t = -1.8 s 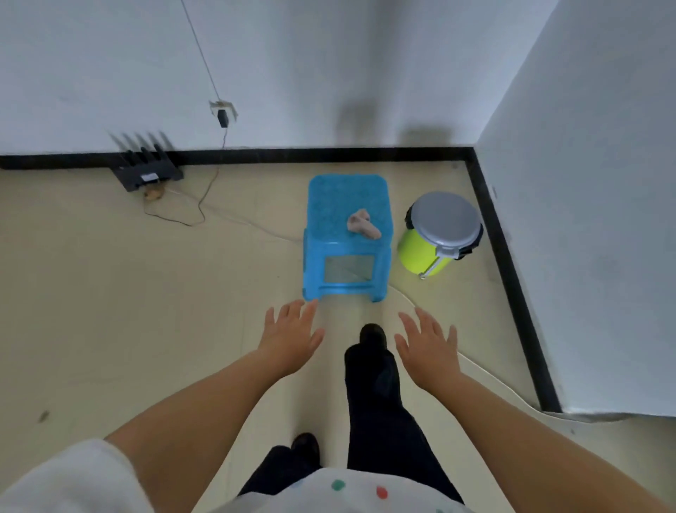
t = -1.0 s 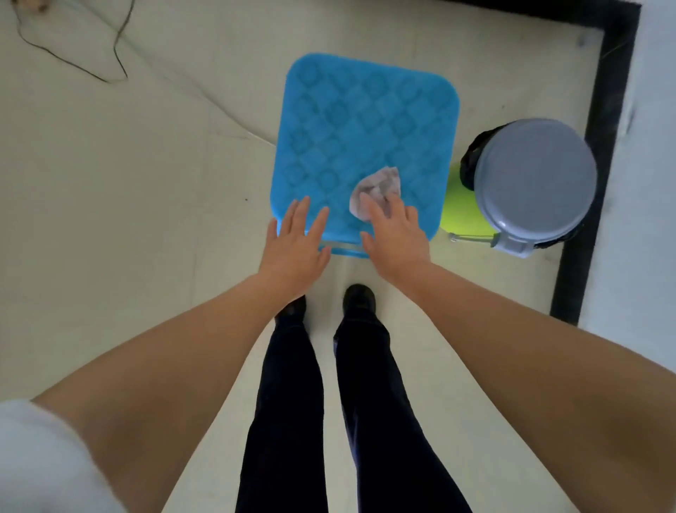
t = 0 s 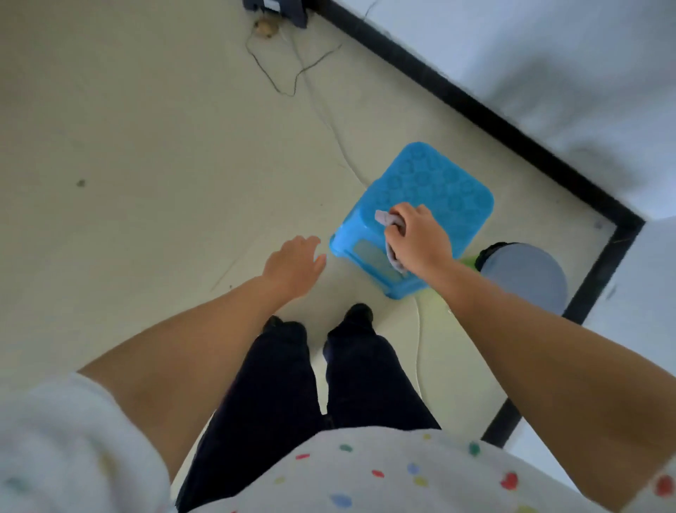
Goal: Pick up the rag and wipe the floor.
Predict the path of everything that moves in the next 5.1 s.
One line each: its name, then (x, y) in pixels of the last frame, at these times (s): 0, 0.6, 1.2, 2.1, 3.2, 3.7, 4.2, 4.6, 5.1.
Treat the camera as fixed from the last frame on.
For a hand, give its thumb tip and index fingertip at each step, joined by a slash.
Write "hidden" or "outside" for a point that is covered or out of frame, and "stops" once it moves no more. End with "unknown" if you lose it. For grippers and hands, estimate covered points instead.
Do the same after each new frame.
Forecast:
small pale lilac rag: (392, 225) (50, 399) outside outside outside outside outside outside outside
left hand: (321, 253)/(316, 240) outside outside outside outside outside outside outside outside
right hand: (390, 224)/(388, 225) (39, 405)/(44, 396) outside outside outside outside outside outside outside

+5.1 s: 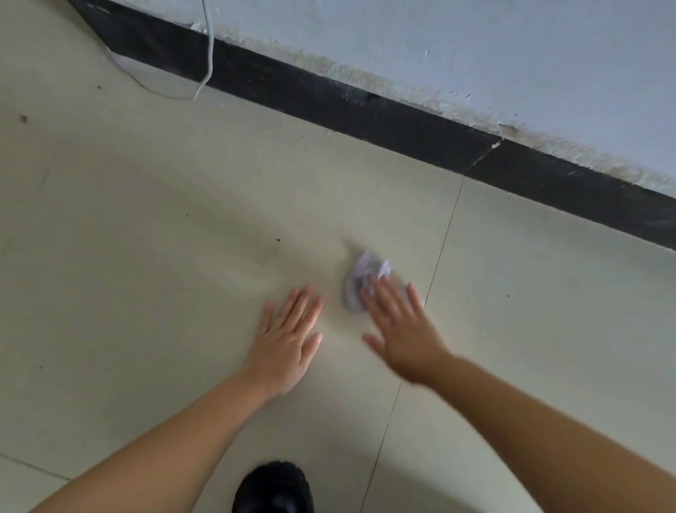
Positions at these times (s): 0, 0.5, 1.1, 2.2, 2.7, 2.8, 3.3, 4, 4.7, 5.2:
small pale lilac rag: (369, 282) (395, 175) (449, 273) (378, 380) (525, 403) (414, 358) (587, 348) (560, 288) (581, 259) (607, 283)
left hand: (317, 325)/(315, 297) (321, 337)/(314, 290) (372, 305)/(366, 271) (374, 313)/(378, 271) (377, 320)/(375, 273) (378, 322)/(374, 274) (387, 336)/(377, 274) stops
right hand: (364, 332)/(366, 288) (386, 207)/(390, 169) (436, 304)/(446, 271) (352, 415)/(369, 375) (475, 414)/(511, 392) (394, 396)/(408, 354) (539, 359)/(573, 345) (518, 301)/(545, 290) (539, 268)/(581, 255) (567, 297)/(600, 279)

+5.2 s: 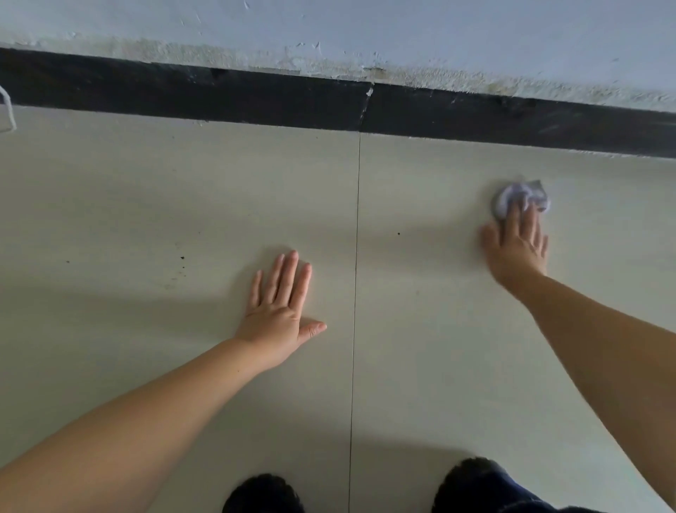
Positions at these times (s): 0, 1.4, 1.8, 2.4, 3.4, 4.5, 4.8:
small pale lilac rag: (522, 201) (596, 316) (453, 383) (494, 301) (498, 180) (640, 194) outside
left hand: (324, 319)/(304, 259) (455, 298)/(442, 257) (435, 390)/(436, 304) (479, 368)/(442, 303) (473, 360)/(438, 321) (528, 331)/(503, 283) (529, 332)/(502, 284)
right hand: (490, 225)/(516, 199) (564, 339)/(586, 311) (457, 445)/(445, 396) (506, 338)/(494, 292) (502, 211)/(489, 178) (625, 222)/(630, 190) (648, 236)/(669, 210)

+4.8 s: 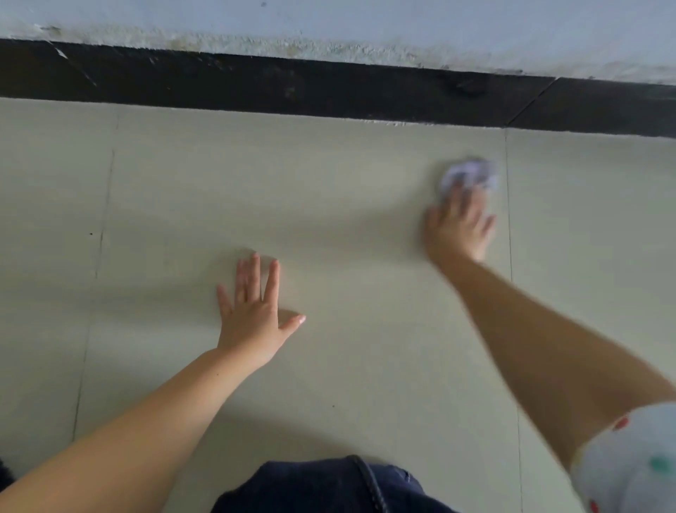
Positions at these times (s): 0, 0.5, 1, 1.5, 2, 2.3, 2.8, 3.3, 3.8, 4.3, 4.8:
small pale lilac rag: (469, 179) (526, 253) (323, 343) (464, 344) (648, 374) (403, 308) (621, 293) (537, 233) (324, 242) (518, 159) (530, 203)
left hand: (301, 307)/(270, 256) (301, 309)/(296, 272) (301, 303)/(291, 267) (331, 323)/(329, 278) (335, 322)/(330, 276) (333, 324)/(329, 276) (333, 328)/(327, 278) (334, 325)/(329, 276) (338, 327)/(328, 278) (324, 357)/(323, 293) (328, 313)/(335, 276)
right hand: (437, 207)/(462, 180) (496, 278)/(522, 252) (326, 394)/(326, 353) (418, 371)/(451, 341) (605, 371)/(629, 366) (379, 353)/(391, 314) (577, 295)/(604, 287) (516, 259)/(529, 227) (328, 283)/(319, 253) (489, 175)/(509, 158) (503, 233)/(518, 206)

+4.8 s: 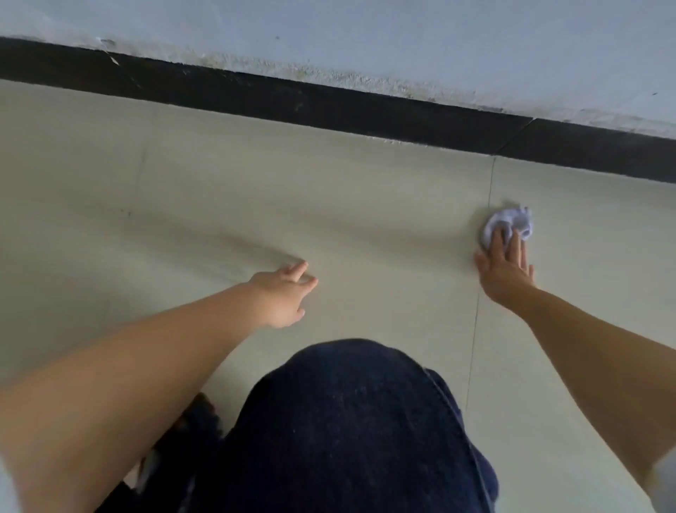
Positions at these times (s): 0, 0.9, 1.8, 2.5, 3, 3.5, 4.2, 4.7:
small pale lilac rag: (507, 227) (448, 273) (427, 346) (433, 317) (503, 269) (592, 268) (616, 247) (598, 204)
left hand: (307, 302)/(320, 271) (417, 266)/(418, 220) (420, 249)/(414, 216) (420, 255)/(409, 221) (424, 256)/(411, 221) (417, 251)/(411, 222) (416, 252)/(408, 223) (416, 253)/(403, 223)
right hand: (478, 251)/(497, 228) (407, 288)/(442, 278) (408, 392)/(418, 357) (432, 352)/(430, 328) (466, 293)/(489, 270) (554, 278)/(582, 264) (579, 252)/(596, 240) (571, 220)/(592, 198)

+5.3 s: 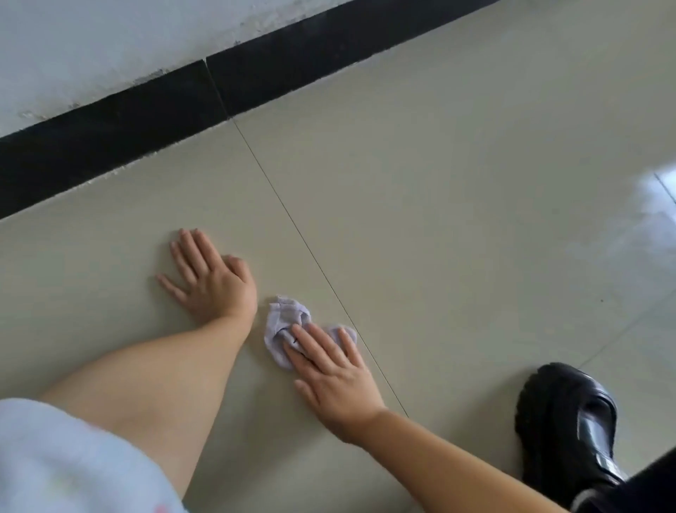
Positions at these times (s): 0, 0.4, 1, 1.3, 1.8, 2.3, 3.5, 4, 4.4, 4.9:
small pale lilac rag: (295, 333) (486, 260) (557, 232) (410, 297) (524, 155) (459, 100) (290, 172) (375, 91) (489, 54) (385, 213)
left hand: (224, 260)/(195, 237) (222, 260)/(193, 235) (287, 247)/(269, 213) (361, 262)/(336, 228) (380, 269)/(335, 228) (378, 256)/(339, 227) (396, 242)/(335, 216) (398, 242)/(336, 213) (396, 243)/(337, 213) (402, 248)/(332, 212)
right hand: (301, 379)/(294, 343) (453, 281)/(477, 260) (526, 249)/(541, 232) (387, 351)/(399, 304) (497, 184)/(510, 162) (454, 142)/(449, 108) (307, 188)/(279, 169) (374, 118)/(364, 98) (483, 83)/(486, 56) (408, 247)/(383, 227)

